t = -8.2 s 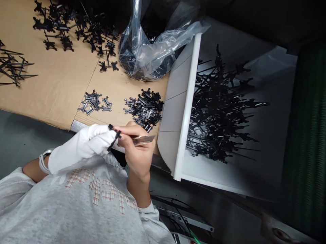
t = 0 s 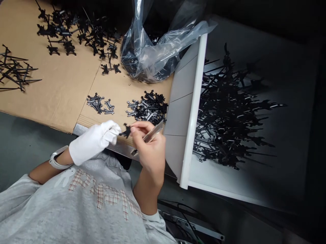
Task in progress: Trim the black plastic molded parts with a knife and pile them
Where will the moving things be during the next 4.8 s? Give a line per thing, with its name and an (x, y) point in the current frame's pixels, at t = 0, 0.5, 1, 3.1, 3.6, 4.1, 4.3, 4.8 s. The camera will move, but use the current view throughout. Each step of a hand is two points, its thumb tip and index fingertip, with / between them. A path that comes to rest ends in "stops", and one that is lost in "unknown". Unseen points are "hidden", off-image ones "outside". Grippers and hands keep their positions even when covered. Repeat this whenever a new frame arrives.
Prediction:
metal utility knife: (149, 136) (166, 116) (132, 126) (130, 153) (129, 153) (153, 147) (150, 139) (163, 117)
small black plastic part: (127, 130) (160, 115) hidden hidden hidden hidden hidden hidden
small black plastic part: hidden (98, 105) (111, 116) (124, 148) (122, 147) (120, 137) (127, 134) (158, 116)
left hand: (117, 130)/(116, 136) (100, 107)/(98, 104) (108, 119)/(105, 122) unknown
right hand: (131, 126)/(129, 127) (157, 113)/(154, 114) (110, 117)/(109, 108) (123, 156)/(113, 131) (121, 163)/(114, 130) (131, 139)/(124, 132) (129, 130)/(128, 129) (154, 115)/(155, 113)

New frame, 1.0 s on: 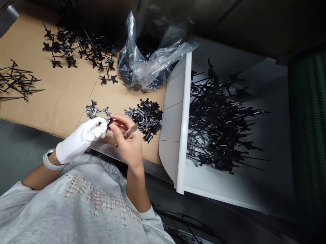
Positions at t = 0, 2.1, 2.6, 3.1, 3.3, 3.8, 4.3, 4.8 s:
metal utility knife: (129, 132) (126, 157) (125, 157) (148, 151) (145, 145) (158, 123) (146, 134) (144, 140)
small black plastic part: (109, 123) (120, 152) (119, 151) (118, 143) (124, 139) (154, 122) hidden hidden
small black plastic part: hidden (108, 112) (108, 112) (108, 112) (108, 112) (108, 112) (108, 112) (124, 116)
right hand: (108, 123)/(107, 115) (120, 159)/(110, 136) (118, 166)/(111, 136) (127, 144)/(121, 137) (126, 136)/(126, 134) (150, 122)/(151, 119) (131, 123)/(129, 121) (135, 130)/(136, 125)

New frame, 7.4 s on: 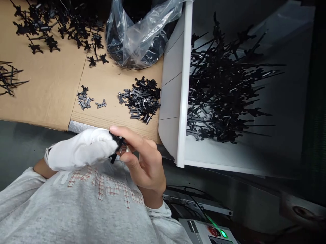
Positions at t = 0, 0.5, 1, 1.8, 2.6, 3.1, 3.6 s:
metal utility knife: (124, 149) (122, 150) (152, 141) (153, 104) (117, 133) (117, 135) (141, 134)
small black plastic part: (117, 147) (115, 151) (120, 140) (149, 104) hidden hidden hidden
small black plastic part: (101, 104) (101, 104) (101, 104) (102, 104) (109, 129) stops
right hand: (116, 159)/(105, 127) (117, 158)/(101, 133) (123, 135)/(115, 129) (144, 102)/(147, 99) (114, 136)/(106, 112) (111, 139)/(100, 117) (111, 127)/(113, 126)

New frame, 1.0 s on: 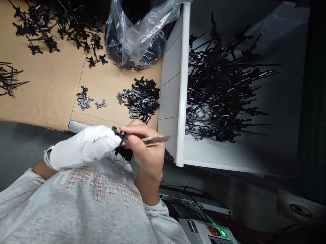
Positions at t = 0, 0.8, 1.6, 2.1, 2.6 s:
metal utility knife: (152, 140) (153, 105) (117, 133) (117, 135) (141, 134)
small black plastic part: (120, 140) (149, 104) hidden hidden hidden
small black plastic part: (101, 104) (102, 104) (111, 129) stops
right hand: (123, 135)/(116, 129) (144, 102)/(147, 99) (114, 136)/(106, 112) (111, 138)/(101, 117) (112, 127)/(113, 126)

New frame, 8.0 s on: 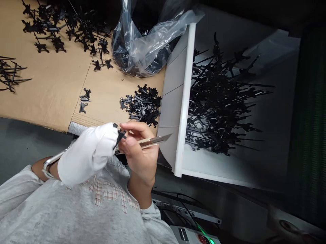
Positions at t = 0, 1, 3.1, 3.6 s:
metal utility knife: (150, 142) (132, 127) (143, 144) (146, 145)
small black plastic part: hidden (90, 111) (117, 136) (120, 142)
right hand: (125, 134)/(121, 127) (123, 115)/(125, 110) (117, 138)/(112, 130) (125, 139)/(122, 140)

